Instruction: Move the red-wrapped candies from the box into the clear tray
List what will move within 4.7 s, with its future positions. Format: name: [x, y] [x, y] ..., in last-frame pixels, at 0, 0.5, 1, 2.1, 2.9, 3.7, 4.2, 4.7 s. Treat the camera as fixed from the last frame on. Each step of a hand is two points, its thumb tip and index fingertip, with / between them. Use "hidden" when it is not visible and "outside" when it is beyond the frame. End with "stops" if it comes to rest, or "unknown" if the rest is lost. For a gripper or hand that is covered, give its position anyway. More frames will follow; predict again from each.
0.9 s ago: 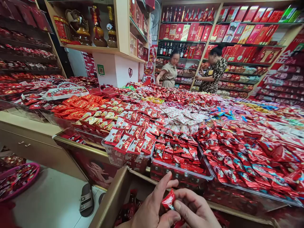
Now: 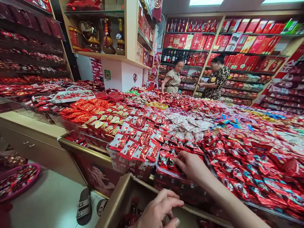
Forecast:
left hand: [174, 226]/[184, 207] outside/[188, 221] [179, 223]/[188, 222] unknown
right hand: [175, 158]/[178, 163] [172, 166]/[175, 163] [173, 171]/[168, 168] [176, 172]/[172, 175] [191, 176]/[188, 181] [194, 178]/[191, 183] [192, 174]/[190, 177] [192, 174]/[189, 176]

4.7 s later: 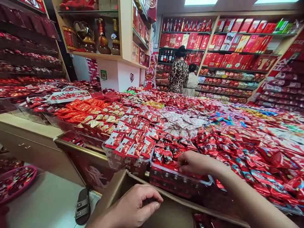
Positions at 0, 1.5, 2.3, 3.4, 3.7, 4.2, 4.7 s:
red and black wrapped candy: hidden [160, 212] [168, 205] [184, 158] [177, 160] stops
left hand: [157, 205]/[163, 204] [163, 226]/[168, 201] [169, 197]/[166, 182] [163, 195]/[166, 187] [164, 202]/[168, 191] [163, 212]/[170, 197] [162, 214]/[171, 202]
right hand: [184, 169]/[182, 171] [165, 223]/[168, 224] [176, 221]/[172, 216] [187, 158]/[190, 160] [179, 155]/[183, 160] [180, 150]/[182, 155] [178, 148]/[180, 150]

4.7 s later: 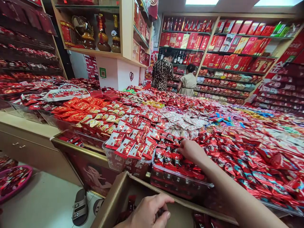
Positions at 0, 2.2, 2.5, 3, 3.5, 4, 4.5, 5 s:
red and black wrapped candy: hidden [167, 216] [170, 206] [167, 205] [168, 196] [167, 195] [184, 181] [192, 163]
left hand: [165, 217]/[174, 204] [170, 225]/[171, 215] [173, 204]/[169, 201] [170, 204]/[169, 204] [167, 196]/[167, 184] [171, 197]/[171, 193] [167, 191]/[168, 189] [166, 198]/[169, 195]
right hand: [180, 148]/[182, 150] [171, 227]/[175, 227] [193, 191]/[188, 188] [197, 159]/[194, 159] unknown

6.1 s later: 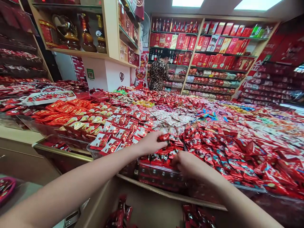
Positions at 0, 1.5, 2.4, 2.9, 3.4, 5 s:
left hand: [168, 144]/[168, 142] [166, 154]/[163, 153] [170, 156]/[169, 155] [165, 155]/[164, 153] [166, 150]/[164, 148] [157, 197]/[164, 197]
right hand: [182, 168]/[175, 171] [174, 157]/[173, 157] [178, 157]/[175, 158] [174, 159]/[173, 156] [179, 157]/[174, 157] [174, 168]/[169, 171]

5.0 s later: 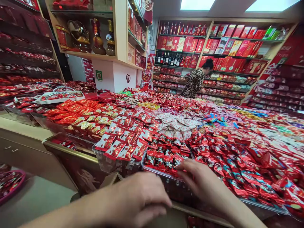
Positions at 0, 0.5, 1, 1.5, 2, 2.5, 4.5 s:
red and black wrapped candy: hidden hidden outside [165, 220] [161, 214] [159, 220] hidden

